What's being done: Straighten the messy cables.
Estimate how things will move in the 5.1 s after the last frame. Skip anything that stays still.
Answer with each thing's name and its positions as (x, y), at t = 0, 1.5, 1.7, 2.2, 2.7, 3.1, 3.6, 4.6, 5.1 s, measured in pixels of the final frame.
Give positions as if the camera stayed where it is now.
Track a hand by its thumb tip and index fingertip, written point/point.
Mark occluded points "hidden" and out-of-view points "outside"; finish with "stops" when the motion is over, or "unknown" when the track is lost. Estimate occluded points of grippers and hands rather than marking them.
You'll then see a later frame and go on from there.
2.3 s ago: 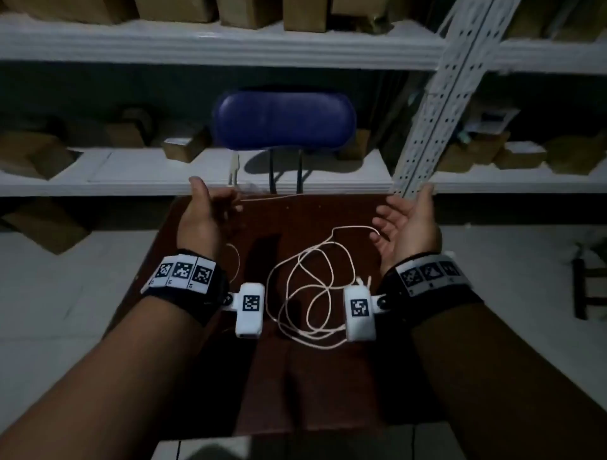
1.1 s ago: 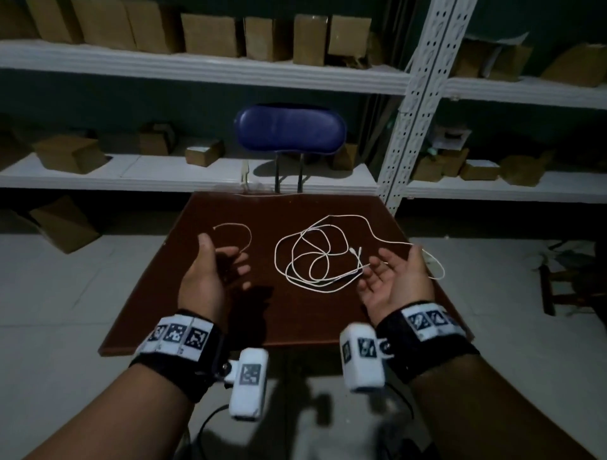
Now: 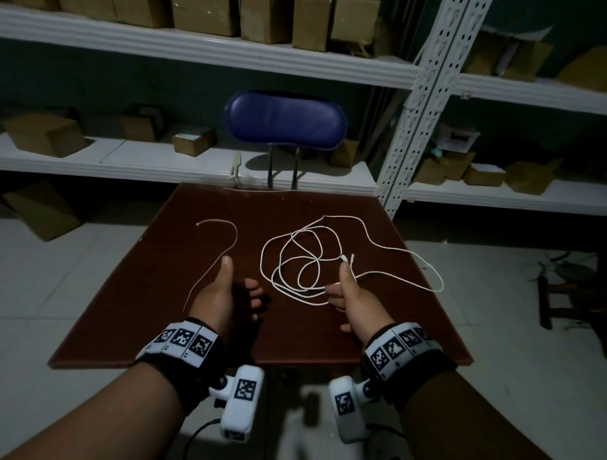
long white cable: (318, 260) (318, 266) (317, 266) (313, 269) (312, 266) (298, 264) (278, 255) (277, 254) (288, 270)
left hand: (229, 256)/(263, 284) (245, 261)/(265, 293) (248, 263)/(266, 293) (266, 297)/(269, 299) (257, 282)/(258, 285) (235, 262)/(239, 262) (152, 248)/(153, 248) (166, 246)/(160, 249) (207, 280)/(212, 278)
right hand: (343, 261)/(320, 286) (336, 277)/(328, 308) (325, 286)/(330, 321) (320, 294)/(337, 323) (317, 303)/(322, 291) (308, 276)/(297, 290) (349, 243)/(325, 249) (290, 266)/(265, 302) (295, 285)/(281, 284)

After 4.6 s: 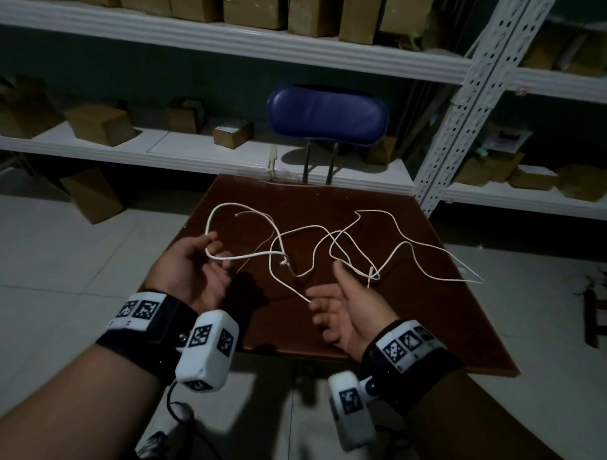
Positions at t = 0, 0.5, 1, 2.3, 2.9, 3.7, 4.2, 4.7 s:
long white cable: (318, 248) (328, 265) (329, 273) (324, 282) stops
left hand: (220, 234)/(214, 237) (257, 270)/(261, 268) (273, 271)/(282, 272) (281, 272)/(279, 277) (292, 283)/(289, 300) (270, 269)/(269, 283) stops
right hand: (335, 261)/(307, 295) (337, 280)/(324, 279) (342, 272)/(341, 299) (314, 300)/(325, 317) (315, 294)/(317, 306) (333, 290)/(348, 302) (330, 289)/(327, 294) (333, 287)/(327, 290)

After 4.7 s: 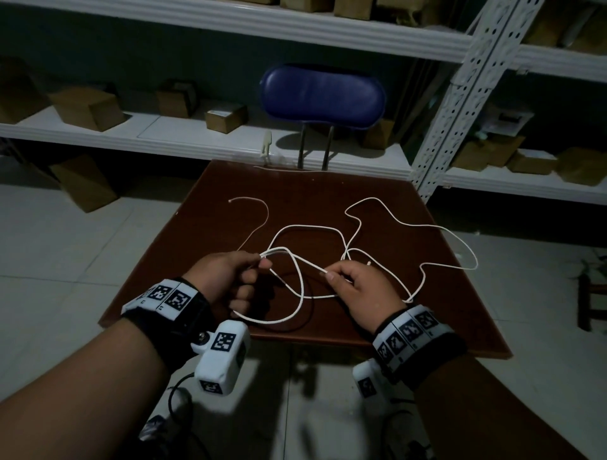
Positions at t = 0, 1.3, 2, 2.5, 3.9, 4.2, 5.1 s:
long white cable: (321, 264) (327, 265) (324, 263) (326, 259) (324, 269) (322, 260) (313, 245)
left hand: (258, 256)/(265, 265) (268, 263)/(286, 274) (256, 241)/(250, 257) (267, 266)/(274, 263) (271, 246)/(266, 260) (230, 221)/(231, 236) (209, 215)/(211, 228)
right hand: (326, 271)/(321, 275) (319, 269)/(322, 286) (323, 265)/(329, 273) (336, 253)/(332, 258) (317, 270)/(326, 284) (342, 276)/(347, 277) (361, 237)/(358, 260)

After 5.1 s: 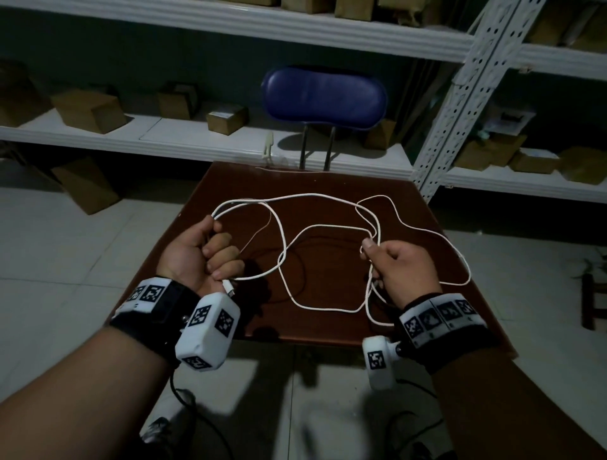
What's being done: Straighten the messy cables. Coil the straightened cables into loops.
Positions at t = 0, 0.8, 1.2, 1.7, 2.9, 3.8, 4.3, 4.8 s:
long white cable: (318, 247) (320, 254) (325, 259) (334, 251) (348, 255) (397, 246) (357, 222) (333, 228)
left hand: (213, 217)/(216, 230) (233, 225)/(237, 237) (234, 224)/(239, 237) (236, 226)/(239, 239) (254, 231)/(257, 244) (402, 283)/(391, 275) (289, 213)/(280, 197) (172, 158)/(177, 167)
right hand: (365, 238)/(362, 261) (363, 257)/(354, 246) (368, 300)/(360, 282) (407, 254)/(402, 276) (404, 306)/(412, 309) (405, 265)/(408, 271) (472, 258)/(457, 263) (505, 268)/(495, 265)

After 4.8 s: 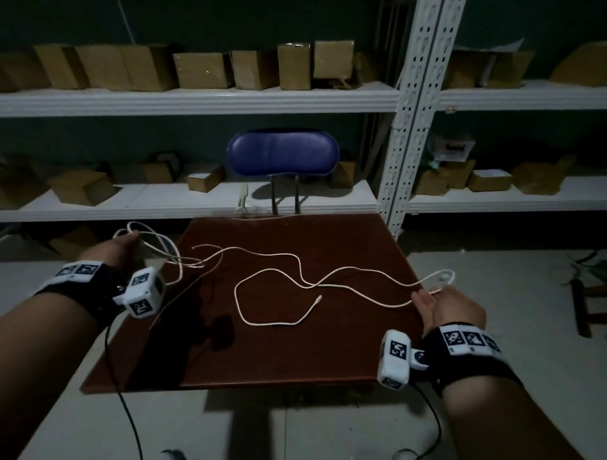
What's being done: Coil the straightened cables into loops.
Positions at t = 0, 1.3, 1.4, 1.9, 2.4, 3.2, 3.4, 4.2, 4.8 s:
long white cable: (280, 273) (266, 299) (265, 300) (258, 313) (259, 312) (300, 282) (297, 282) (287, 291) (271, 308)
left hand: (135, 230)/(138, 238) (196, 273)/(183, 302) (183, 268)/(170, 298) (216, 281)/(199, 309) (231, 288)/(222, 316) (252, 312)/(256, 331) (260, 307)/(280, 352) (246, 287)/(265, 300) (233, 289)/(225, 306)
right hand: (441, 290)/(437, 288) (283, 290)/(294, 293) (306, 299)/(317, 293) (271, 282)/(275, 267) (254, 306)/(257, 323) (340, 259)/(329, 272) (336, 260)/(325, 272) (322, 274)/(310, 289) (289, 302)/(279, 318)

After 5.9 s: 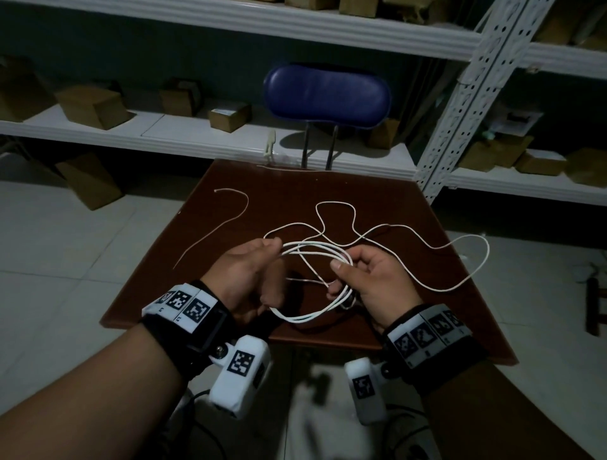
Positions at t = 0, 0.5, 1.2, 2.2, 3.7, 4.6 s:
long white cable: (318, 266) (316, 269) (315, 273) (320, 273) (317, 279) (305, 284)
left hand: (280, 242)/(271, 252) (300, 276)/(294, 282) (303, 279)/(293, 286) (304, 277)/(291, 287) (287, 239)/(286, 276) (279, 231)/(262, 267)
right hand: (331, 263)/(336, 264) (337, 254)/(336, 258) (332, 263)/(335, 264) (343, 261)/(345, 263) (345, 257)/(332, 265) (350, 249)/(338, 281)

